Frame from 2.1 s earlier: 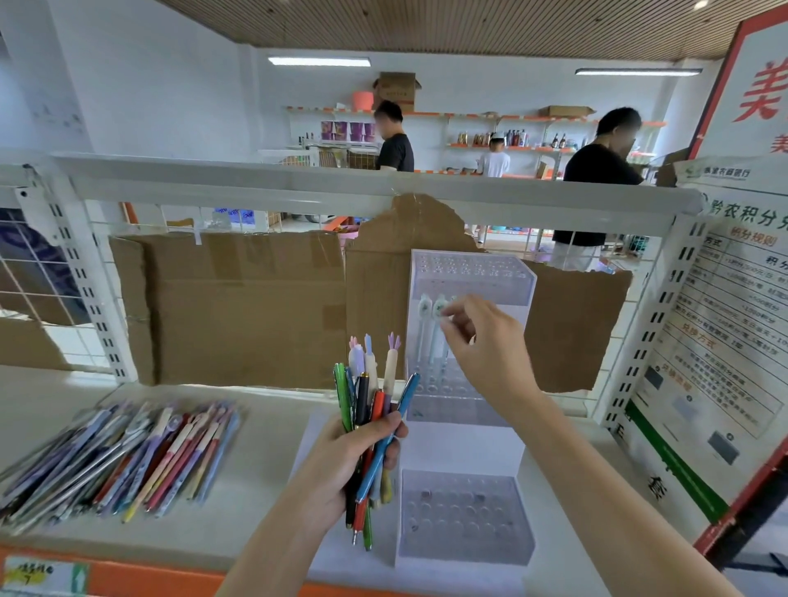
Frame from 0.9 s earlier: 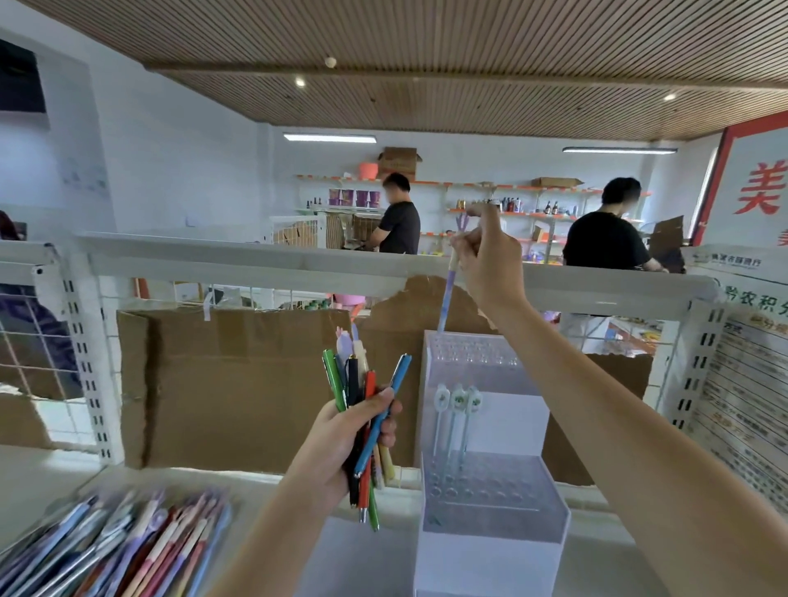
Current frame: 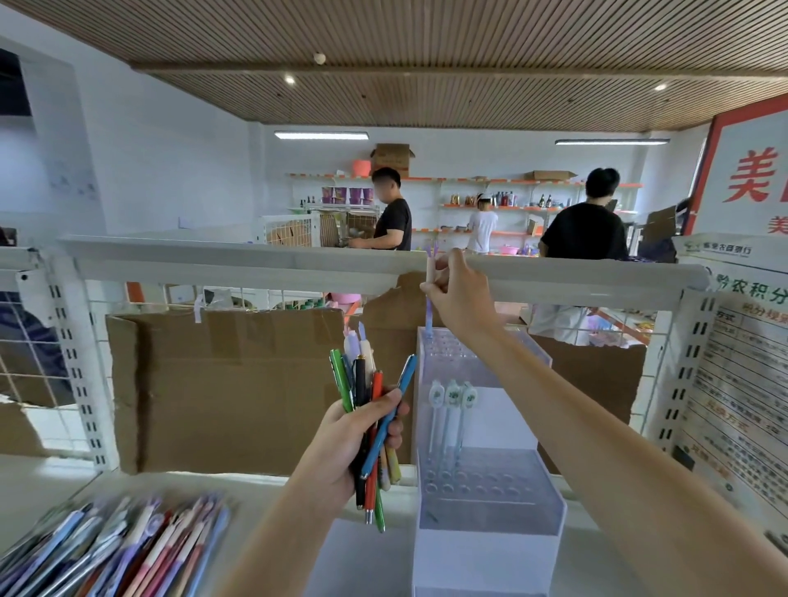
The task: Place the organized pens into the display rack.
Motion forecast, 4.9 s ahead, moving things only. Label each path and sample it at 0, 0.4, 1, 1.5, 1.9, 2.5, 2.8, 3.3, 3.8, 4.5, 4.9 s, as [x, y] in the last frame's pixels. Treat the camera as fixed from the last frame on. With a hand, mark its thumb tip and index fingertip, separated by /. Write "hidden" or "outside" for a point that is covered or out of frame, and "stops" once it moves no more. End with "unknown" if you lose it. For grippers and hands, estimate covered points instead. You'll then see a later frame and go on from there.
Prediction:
bunch of assorted pens: [368, 421] [365, 421] [362, 429] [363, 432] [375, 436] [369, 447] [366, 439] [363, 440] [358, 442] [367, 444] [383, 445]
cream and blue bunny pen: [368, 361] [364, 359] [363, 364] [363, 366] [377, 369] [456, 261] [473, 262] [453, 282] [446, 296] stops
cream and pink bunny pen: hidden hidden hidden hidden hidden [377, 381] [374, 373] [368, 373] [363, 375] [374, 376] [397, 366]
lilac pen with oval top: [352, 351] [348, 348] [346, 354] [346, 355] [360, 359] [360, 374] [354, 368] [350, 368] [345, 370] [356, 369] [375, 366]
light blue metallic pen: [389, 416] [386, 416] [386, 423] [386, 425] [399, 430] [393, 442] [390, 434] [386, 435] [383, 436] [392, 438] [408, 441]
black pen with gold trim: [359, 431] [356, 433] [355, 439] [355, 442] [369, 444] [364, 459] [361, 451] [356, 453] [352, 456] [362, 457] [377, 456]
red pen: [373, 446] [370, 447] [368, 455] [368, 457] [382, 461] [383, 476] [381, 468] [377, 469] [372, 471] [382, 474] [396, 478]
left hand: [402, 397]/[405, 400] [400, 396]/[403, 399] [400, 403]/[402, 407] [400, 404]/[403, 408] [415, 412]/[418, 415] [409, 423]/[409, 428] [405, 416]/[407, 417] [400, 415]/[404, 419] [398, 417]/[400, 419] [408, 418]/[412, 421] [424, 422]/[430, 421]
right hand: [425, 283]/[435, 265] [431, 278]/[437, 267] [426, 308]/[431, 310] [423, 315]/[433, 316] [375, 351]/[383, 359] [465, 240]/[471, 234] [470, 250]/[475, 245] [447, 293]/[448, 294] [441, 314]/[441, 314] [439, 311]/[438, 318] [383, 364]/[401, 386]

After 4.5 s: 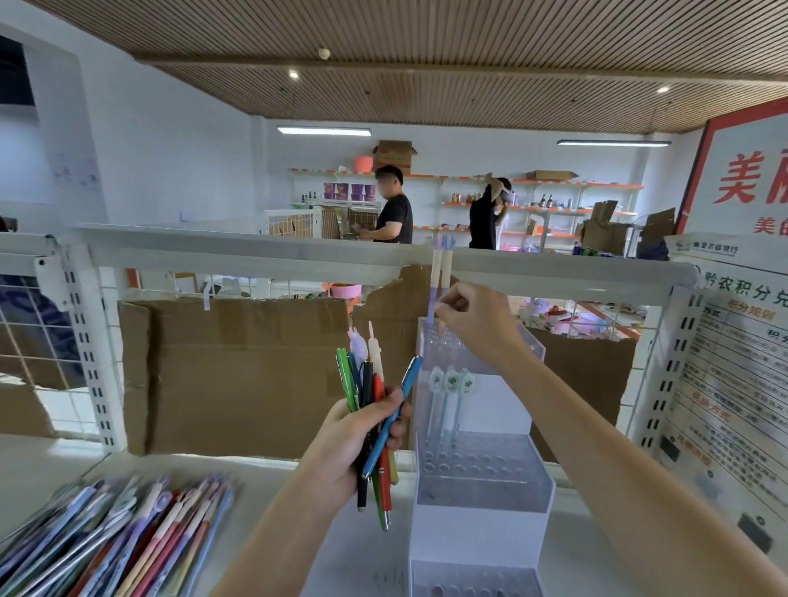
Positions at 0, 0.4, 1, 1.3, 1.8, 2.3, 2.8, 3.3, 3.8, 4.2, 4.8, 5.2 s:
bunch of assorted pens: [369, 421] [384, 423] [376, 414] [372, 416] [374, 421] [387, 431] [376, 437] [380, 420] [380, 421] [379, 423] [394, 441] [375, 474]
cream and pink bunny pen: [377, 358] [398, 350] [478, 263] [461, 285] stops
cream and pink bunny pen: hidden hidden hidden hidden hidden [414, 397] [469, 288] [488, 274] [470, 291] stops
lilac pen with oval top: [359, 352] [378, 350] [365, 347] [362, 346] [364, 351] [387, 354] [374, 365] [378, 350] [379, 351] [377, 352] [397, 362] [475, 316]
light blue metallic pen: [393, 416] [407, 419] [399, 409] [395, 411] [398, 415] [409, 434] [401, 429] [404, 415] [405, 417] [403, 417] [418, 446] [396, 462]
black pen with gold trim: [364, 433] [379, 432] [372, 426] [368, 428] [371, 433] [380, 443] [371, 449] [377, 434] [378, 434] [376, 435] [390, 457] [367, 481]
red pen: [383, 449] [396, 452] [390, 445] [386, 447] [389, 451] [397, 466] [388, 467] [395, 453] [395, 454] [393, 455] [405, 478] [402, 540]
left hand: [408, 398]/[411, 402] [422, 402]/[428, 402] [414, 393]/[419, 399] [409, 394]/[414, 398] [412, 398]/[417, 404] [431, 413]/[436, 416] [414, 412]/[416, 416] [420, 396]/[426, 404] [420, 397]/[426, 406] [419, 398]/[423, 405] [437, 425]/[442, 427] [409, 444]/[418, 447]
right hand: [438, 301]/[438, 307] [385, 349]/[402, 370] [470, 270]/[475, 271] [451, 297]/[458, 299] [449, 312]/[458, 307] [396, 369]/[396, 384] [471, 271]/[475, 272] [483, 269]/[488, 271] [460, 314]/[465, 311] [463, 311]/[475, 300] [386, 362]/[398, 386] [472, 293]/[482, 296]

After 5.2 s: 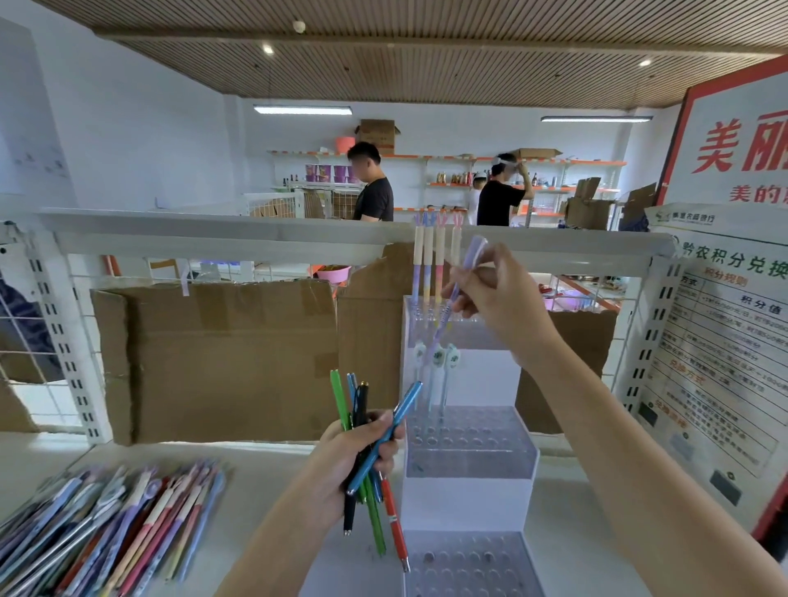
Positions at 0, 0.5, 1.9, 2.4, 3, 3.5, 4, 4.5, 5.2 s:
bunch of assorted pens: [363, 449] [366, 452] [368, 458] [371, 461] [371, 468] [348, 542] [341, 575] [344, 573] [366, 589]
lilac pen with oval top: [458, 289] [469, 361] [458, 389] stops
light blue metallic pen: [384, 437] [388, 437] [391, 444] [394, 444] [393, 452] [422, 476] [426, 509] [415, 527] [413, 540]
black pen with gold trim: [356, 457] [365, 463] [366, 473] [370, 473] [368, 482] [350, 550] [346, 572] [358, 558] [396, 561]
light blue metallic pen: [352, 394] [350, 401] [354, 402] [357, 402] [356, 409] [341, 466] [326, 521] [342, 531] [373, 538]
red pen: [392, 511] [399, 509] [402, 517] [404, 519] [404, 527] [377, 588] outside outside outside
left hand: [397, 419]/[405, 422] [397, 416]/[404, 422] [403, 420]/[408, 426] [404, 424]/[409, 426] [404, 429]/[407, 432] [367, 481]/[370, 502] [351, 512]/[347, 535] [362, 527]/[380, 518] [385, 544]/[399, 544]
right hand: [455, 267]/[465, 270] [468, 337]/[474, 342] [460, 394]/[467, 409] [453, 390]/[462, 402] [452, 394]/[464, 410] [420, 437]/[433, 452] [421, 479]/[434, 489] [410, 500]/[421, 510] [395, 501]/[413, 534]

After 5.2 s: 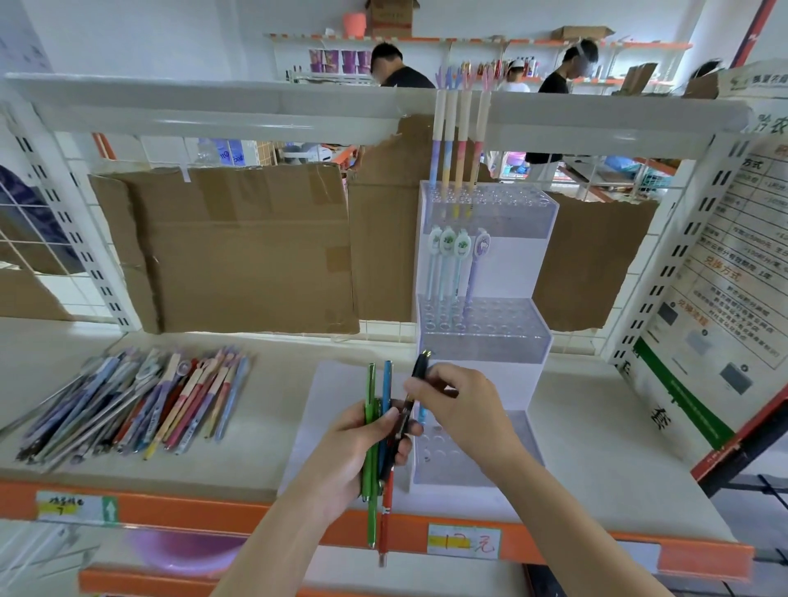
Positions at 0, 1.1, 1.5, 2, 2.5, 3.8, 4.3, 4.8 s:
bunch of assorted pens: [379, 446] [366, 445] [367, 445] [386, 459] [370, 447] [403, 449] [386, 435] [391, 429]
black pen with gold trim: [408, 407] [439, 396] stops
light blue metallic pen: [385, 406] [372, 403] [374, 403] [408, 418] [481, 364] [462, 395] stops
red pen: [387, 499] [378, 478] [378, 473] [392, 491] [384, 449] [426, 440] [484, 380] [472, 403]
left hand: [397, 412]/[410, 412] [381, 405]/[397, 402] [385, 411]/[401, 414] [419, 423]/[437, 435] [394, 399]/[410, 416] [432, 421]/[446, 440] [401, 405]/[402, 423] [402, 411]/[422, 421]
right hand: [407, 377]/[424, 404] [433, 371]/[446, 376] [433, 375]/[449, 382] [401, 395]/[415, 418] [475, 346]/[489, 359] [425, 401]/[438, 426] [478, 357]/[490, 368] [459, 384]/[471, 392]

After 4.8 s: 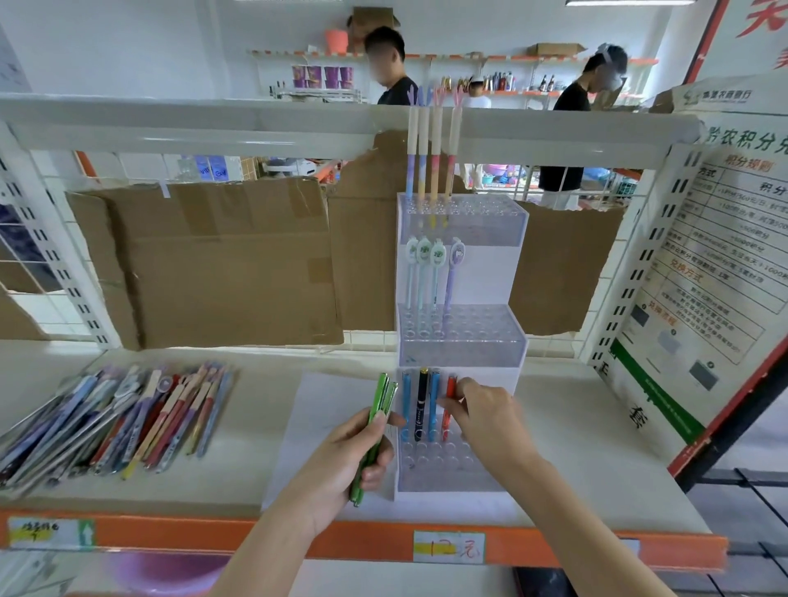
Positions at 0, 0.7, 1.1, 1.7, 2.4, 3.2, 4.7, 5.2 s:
green pen: [385, 406] [482, 376] [463, 400] stops
green pen: [373, 431] [387, 428] [390, 423] [436, 420] [486, 385] [476, 401] stops
bunch of mostly pastel pens: hidden hidden hidden hidden hidden [182, 413] [196, 387] [193, 293]
left hand: [384, 419]/[404, 428] [397, 414]/[423, 418] [395, 427]/[414, 437] [429, 432]/[454, 449] [399, 446]/[389, 461] [374, 456]/[366, 467] [204, 401]/[195, 391] [275, 315]/[265, 311]
right hand: [440, 390]/[453, 398] [491, 355]/[491, 368] [459, 383]/[470, 398] [439, 414]/[440, 434] [480, 378]/[486, 390] [458, 425]/[465, 426] [257, 400]/[255, 407] [269, 264]/[270, 280]

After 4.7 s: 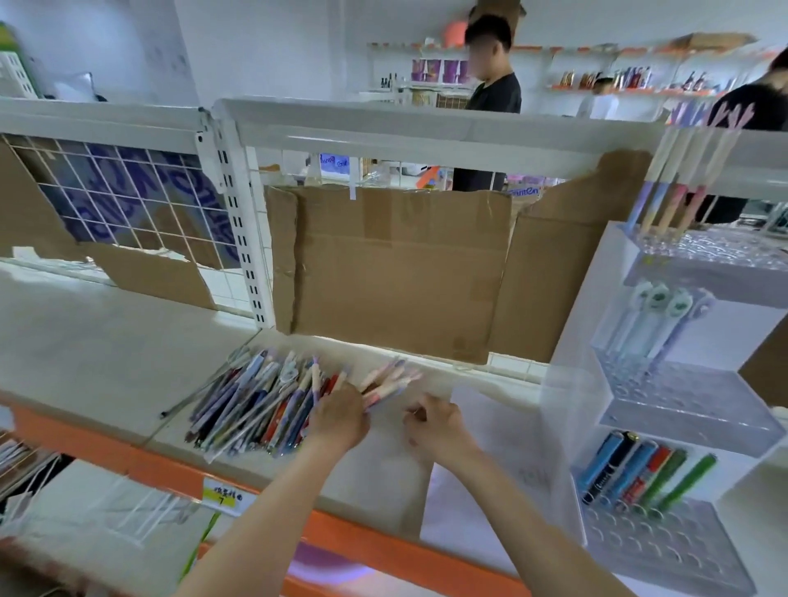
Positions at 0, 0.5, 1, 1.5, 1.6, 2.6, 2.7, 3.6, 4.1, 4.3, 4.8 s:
bunch of mostly pastel pens: [369, 394] [466, 331] [648, 290] [646, 241] [641, 240] [710, 259] [706, 260] [685, 290] [684, 393] [717, 419] [747, 420]
cream and purple bunny pen: hidden [490, 297] outside [779, 164] [757, 179] [750, 189] stops
navy blue pen: hidden [456, 377] [600, 331] [620, 271] [618, 269] [683, 287] [681, 288] [738, 267] [728, 440] [758, 473] [708, 487]
left hand: [357, 401]/[347, 388] [492, 350]/[479, 343] [634, 284]/[628, 301] [640, 230]/[647, 232] [641, 232]/[652, 233] [713, 248]/[735, 251] [710, 249]/[728, 251] [686, 277]/[700, 282] [647, 380]/[626, 385] [664, 410]/[650, 418] [694, 413]/[673, 420]
right hand: [413, 414]/[408, 420] [485, 291]/[484, 309] outside [759, 171]/[746, 167] [740, 190]/[724, 189] [709, 223]/[701, 232] [733, 214]/[724, 223] [773, 220]/[781, 235] [731, 416]/[748, 429] [752, 450]/[773, 463] [707, 472]/[714, 482]

